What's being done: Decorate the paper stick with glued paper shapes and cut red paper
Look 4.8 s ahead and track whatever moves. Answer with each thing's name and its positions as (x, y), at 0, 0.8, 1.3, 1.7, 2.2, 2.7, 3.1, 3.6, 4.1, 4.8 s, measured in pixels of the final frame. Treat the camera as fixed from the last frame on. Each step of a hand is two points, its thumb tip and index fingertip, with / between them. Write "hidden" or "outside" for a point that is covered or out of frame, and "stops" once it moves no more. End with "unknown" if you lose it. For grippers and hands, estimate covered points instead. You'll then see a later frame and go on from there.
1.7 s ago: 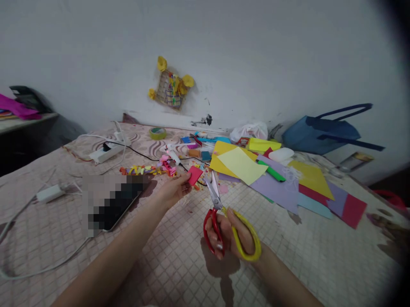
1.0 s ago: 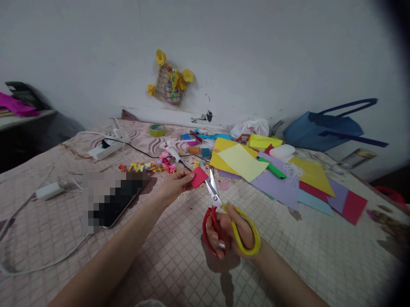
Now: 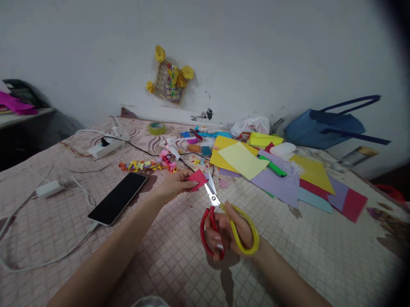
red and yellow handled scissors: (217, 203) (217, 203) (216, 203) (215, 204) (217, 203) (261, 178) (268, 179) stops
small red paper square: (197, 179) (197, 180) (198, 182) (197, 182) (198, 186) (203, 192) (208, 198) (255, 164) (229, 193) (229, 193)
thin white string: hidden hidden hidden hidden hidden (215, 213) (215, 213) (215, 213) (215, 213) (217, 203)
left hand: (199, 184)/(198, 181) (200, 187)/(197, 184) (201, 190)/(198, 188) (200, 191)/(198, 189) (201, 197)/(200, 193) (208, 197)/(202, 196) (214, 198)/(207, 200) (210, 194)/(206, 198) (213, 213)/(211, 216) (215, 196)/(217, 196)
right hand: (225, 201)/(211, 229) (225, 201)/(214, 229) (227, 201)/(213, 230) (226, 202)/(214, 230) (228, 201)/(217, 228) (257, 184)/(262, 179) (243, 184)/(241, 182) (261, 168)/(264, 162) (243, 187)/(242, 188) (237, 187)/(235, 190)

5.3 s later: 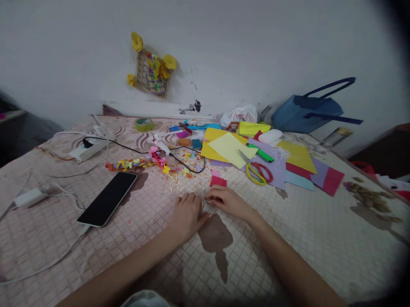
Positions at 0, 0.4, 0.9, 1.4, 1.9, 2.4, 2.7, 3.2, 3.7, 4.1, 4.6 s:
small red paper square: (218, 182) (218, 182) (218, 182) (218, 182) (218, 182) (218, 182) (218, 182) (219, 183) (213, 181) (212, 184) (211, 189)
thin white string: (204, 203) (203, 202) (202, 200) (204, 198) (213, 187) (217, 164) (218, 165) (217, 171) hidden hidden hidden
left hand: (208, 215)/(202, 211) (200, 206)/(201, 208) (200, 193)/(200, 203) (206, 196)/(201, 205) (203, 194)/(199, 201) (209, 170)/(209, 175) (214, 170)/(213, 172) (207, 177)/(208, 173) (209, 182)/(207, 184) (209, 185)/(205, 188) (209, 190)/(203, 194)
right hand: (209, 201)/(204, 202) (203, 209)/(199, 205) (205, 198)/(206, 201) (207, 196)/(206, 199) (224, 179)/(227, 186) (225, 157)/(228, 161) (233, 152)/(229, 150) (222, 184)/(223, 180) (223, 180)/(223, 176) (240, 167)/(240, 161) (220, 177)/(221, 185)

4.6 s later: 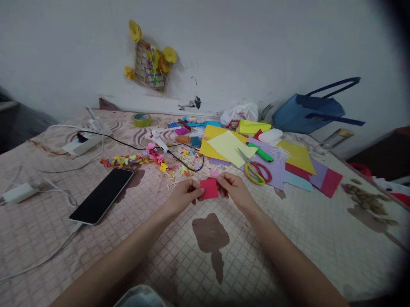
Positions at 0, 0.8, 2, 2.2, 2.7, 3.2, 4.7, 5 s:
small red paper square: (209, 188) (206, 200) (211, 197) (218, 191) stops
left hand: (206, 190)/(200, 193) (205, 193)/(199, 197) (198, 192)/(200, 194) (200, 197)/(201, 199) (199, 198)/(200, 203) (195, 193)/(197, 197) (154, 159)/(164, 152) (170, 170)/(172, 170)
right hand: (219, 176)/(219, 185) (217, 181)/(217, 189) (212, 189)/(214, 193) (219, 184)/(220, 188) (227, 176)/(226, 180) (226, 177)/(224, 180) stops

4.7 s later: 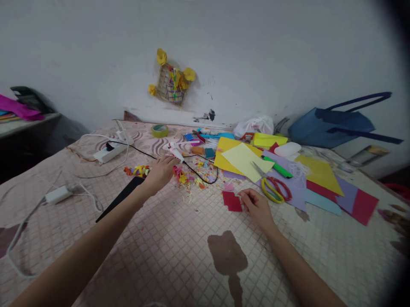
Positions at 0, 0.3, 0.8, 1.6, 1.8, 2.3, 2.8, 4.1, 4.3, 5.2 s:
left hand: (173, 170)/(182, 163) (189, 182)/(190, 182) (201, 203)/(201, 207) (199, 207)/(201, 212) stops
right hand: (241, 193)/(240, 197) (241, 194)/(240, 198) (219, 171)/(219, 171) (220, 158)/(222, 159) (219, 156)/(222, 157) (210, 176)/(211, 169) (213, 163)/(216, 164) (209, 164)/(203, 162) (210, 162)/(207, 163) (200, 158)/(197, 155)

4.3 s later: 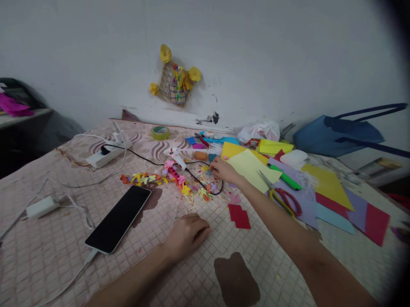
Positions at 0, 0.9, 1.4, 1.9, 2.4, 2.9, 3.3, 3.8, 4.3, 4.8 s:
small yellow paper shape: hidden hidden (196, 163) (198, 161) (235, 166) (228, 172) (231, 172) stops
left hand: (209, 229)/(209, 233) (208, 228)/(209, 233) (208, 228)/(209, 233) (208, 228)/(209, 233) (208, 227)/(209, 232) (208, 227)/(208, 233) (207, 227)/(208, 233) (207, 228)/(207, 233) (208, 227)/(207, 232) (233, 204)/(234, 201)
right hand: (215, 170)/(211, 171) (203, 165)/(200, 162) (199, 166)/(195, 163) (199, 164)/(196, 160) (236, 172)/(234, 167) (246, 174)/(243, 173) (233, 177)/(229, 174) (245, 178)/(241, 177) (250, 194)/(250, 191) (256, 194)/(254, 195)

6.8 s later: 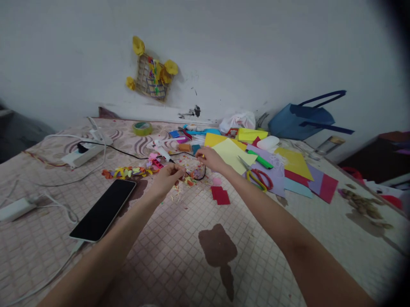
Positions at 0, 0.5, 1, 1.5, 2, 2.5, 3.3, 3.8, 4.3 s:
thin white string: (192, 164) (195, 177) (188, 167) (220, 175) (236, 182) (237, 185) stops
stick decorated with pink and yellow paper shapes: (156, 162) (156, 162) (156, 162) (156, 162) (163, 169) (148, 141) (119, 121) (148, 116) (150, 136)
left hand: (188, 170)/(184, 174) (186, 173)/(182, 178) (177, 170)/(175, 174) (191, 184)/(192, 185) (162, 167)/(168, 169) (146, 137)/(151, 136) (116, 128)/(116, 125) (142, 121)/(142, 119) unknown
right hand: (199, 159)/(196, 159) (209, 184)/(208, 185) (199, 166)/(196, 165) (228, 169)/(221, 170) (236, 179)/(235, 175) (239, 180)/(236, 179) (237, 182)/(234, 182) (240, 181)/(236, 182) (241, 182)/(237, 182)

